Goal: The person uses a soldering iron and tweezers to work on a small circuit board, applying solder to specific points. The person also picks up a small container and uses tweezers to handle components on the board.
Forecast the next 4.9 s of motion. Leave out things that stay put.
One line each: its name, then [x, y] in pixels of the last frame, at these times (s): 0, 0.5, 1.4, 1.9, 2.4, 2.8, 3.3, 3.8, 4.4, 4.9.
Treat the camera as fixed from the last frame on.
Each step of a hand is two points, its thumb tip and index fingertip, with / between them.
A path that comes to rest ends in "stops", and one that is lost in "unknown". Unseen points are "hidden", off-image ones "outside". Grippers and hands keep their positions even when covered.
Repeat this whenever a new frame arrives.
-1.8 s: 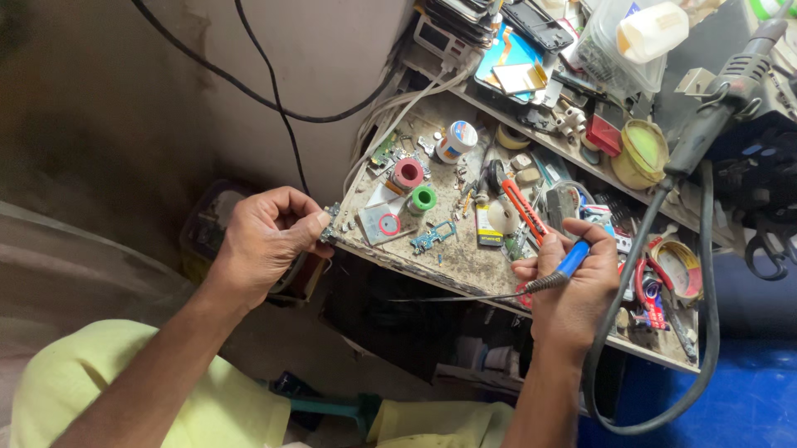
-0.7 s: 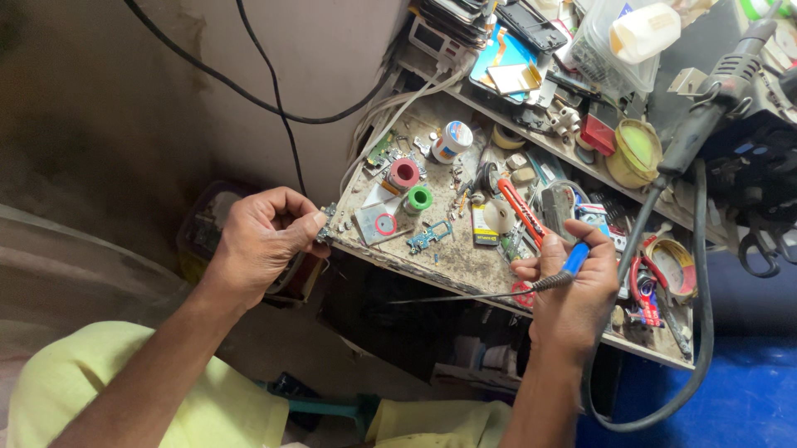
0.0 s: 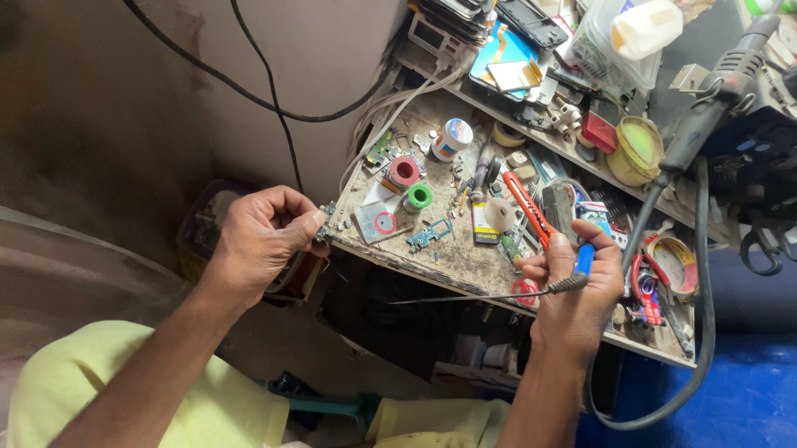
blue-handled soldering iron: [587, 253] [592, 256] [462, 303] [457, 292] [462, 293] [501, 298] [582, 293] [512, 308] [468, 296] [461, 293]
orange utility knife: [528, 208] [532, 207] [395, 270] [389, 264] [393, 265] [431, 259] [540, 243] [531, 255] stops
right hand: [557, 235]/[574, 225] [561, 237]/[579, 229] [426, 302]/[443, 289] [422, 296]/[437, 281] [426, 294]/[443, 278] [461, 293]/[483, 281] [547, 266]/[565, 270] [511, 294]/[518, 262] [451, 269]/[469, 251] [440, 268]/[458, 247]

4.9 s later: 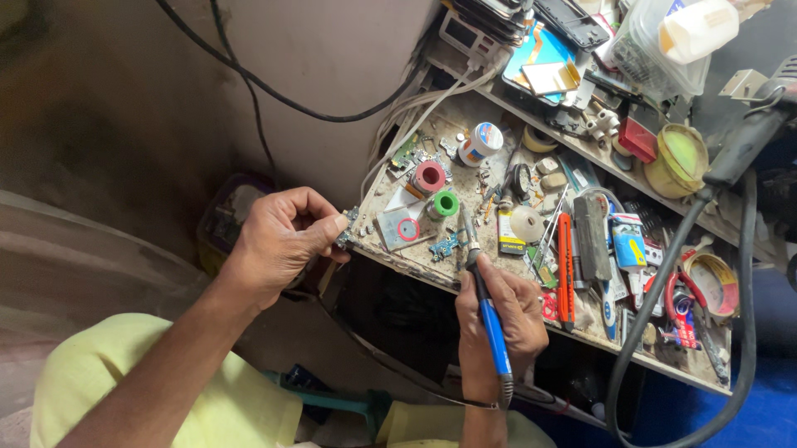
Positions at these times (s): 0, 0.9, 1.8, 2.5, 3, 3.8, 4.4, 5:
blue-handled soldering iron: [486, 302] [436, 324] [428, 318] [431, 317] [430, 314] [431, 325] stops
right hand: [464, 275]/[485, 255] [412, 310]/[423, 288] [406, 303]/[417, 281] [410, 302]/[421, 280] [411, 300]/[420, 279] [403, 319]/[410, 294] [401, 322]/[403, 300] [399, 324]/[399, 305]

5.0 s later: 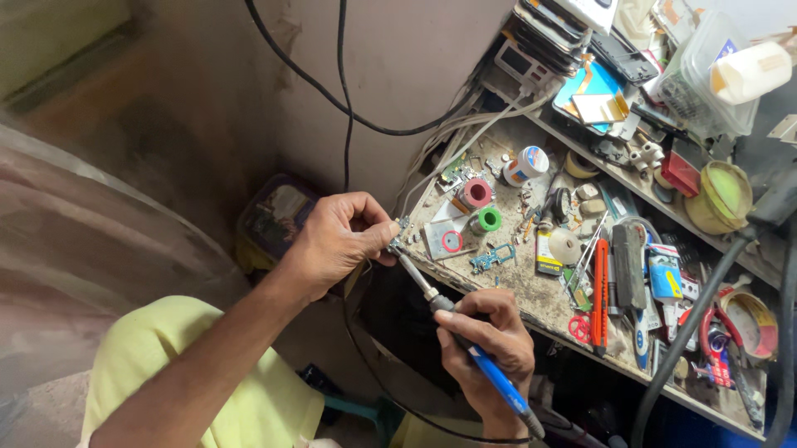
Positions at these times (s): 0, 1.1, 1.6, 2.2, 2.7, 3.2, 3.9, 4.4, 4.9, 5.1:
blue-handled soldering iron: [464, 339] [464, 338] [468, 339] [468, 339] [466, 336] [475, 338] [487, 342] [528, 367] [588, 396] [638, 390]
right hand: [437, 333]/[442, 314] [435, 334]/[438, 312] [440, 333]/[444, 312] [441, 335]/[444, 314] [437, 331]/[441, 309] [444, 333]/[449, 311] [456, 335]/[466, 313] [500, 357]/[521, 334] [562, 378]/[584, 352] [623, 344]/[645, 336]

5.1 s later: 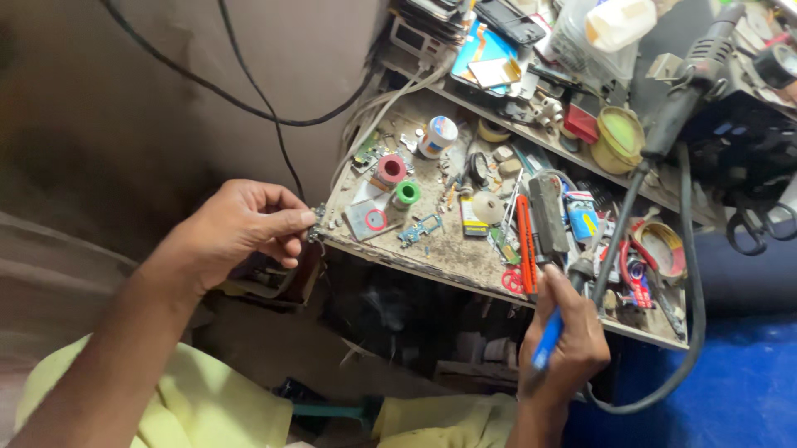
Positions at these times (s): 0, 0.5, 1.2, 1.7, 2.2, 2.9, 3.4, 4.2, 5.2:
blue-handled soldering iron: [557, 317] [561, 294] [589, 249] [574, 234] [588, 235] [585, 300] [530, 298] [465, 287] [454, 280]
orange utility knife: [527, 244] [532, 242] [542, 205] [531, 196] [534, 198] [511, 249] [457, 253] [395, 253] [386, 251]
left hand: [308, 214]/[308, 225] [365, 227]/[372, 228] [483, 202]/[468, 201] [488, 213]/[471, 206] [490, 213]/[472, 207] [314, 204]/[308, 183] [311, 221]/[322, 211] [311, 220]/[308, 179] [312, 220]/[313, 165]
right hand: [540, 280]/[555, 269] [538, 271]/[554, 264] [567, 233]/[582, 221] [557, 221]/[564, 209] [561, 222]/[575, 210] [555, 286]/[573, 280] [499, 289]/[517, 272] [439, 283]/[448, 268] [431, 281]/[435, 266]

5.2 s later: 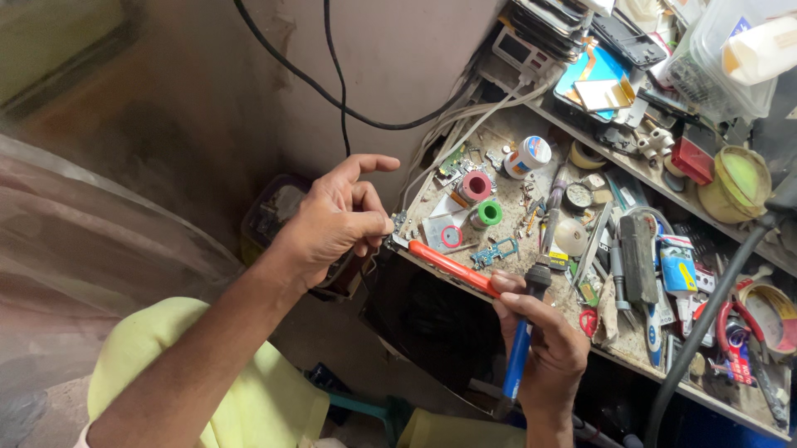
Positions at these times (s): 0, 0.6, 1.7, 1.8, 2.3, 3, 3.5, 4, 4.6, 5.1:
blue-handled soldering iron: [527, 314] [532, 316] [667, 329] [677, 342] [574, 342] [561, 336] [539, 316] [526, 308] [543, 325] [484, 319]
orange utility knife: [455, 269] [458, 270] [662, 266] [670, 273] [662, 288] stops
left hand: [388, 226]/[395, 170] [387, 225]/[396, 173] [384, 222]/[393, 216] [385, 220]/[393, 217] [388, 219]/[390, 215] [388, 222]/[389, 218] stops
right hand: [499, 309]/[508, 295] [502, 307]/[513, 295] [652, 309]/[662, 303] [657, 315]/[669, 312] [543, 311]/[559, 306] [552, 306]/[564, 286] [525, 291]/[542, 269] [510, 287]/[528, 264] [526, 300]/[543, 280] [462, 306]/[473, 279]

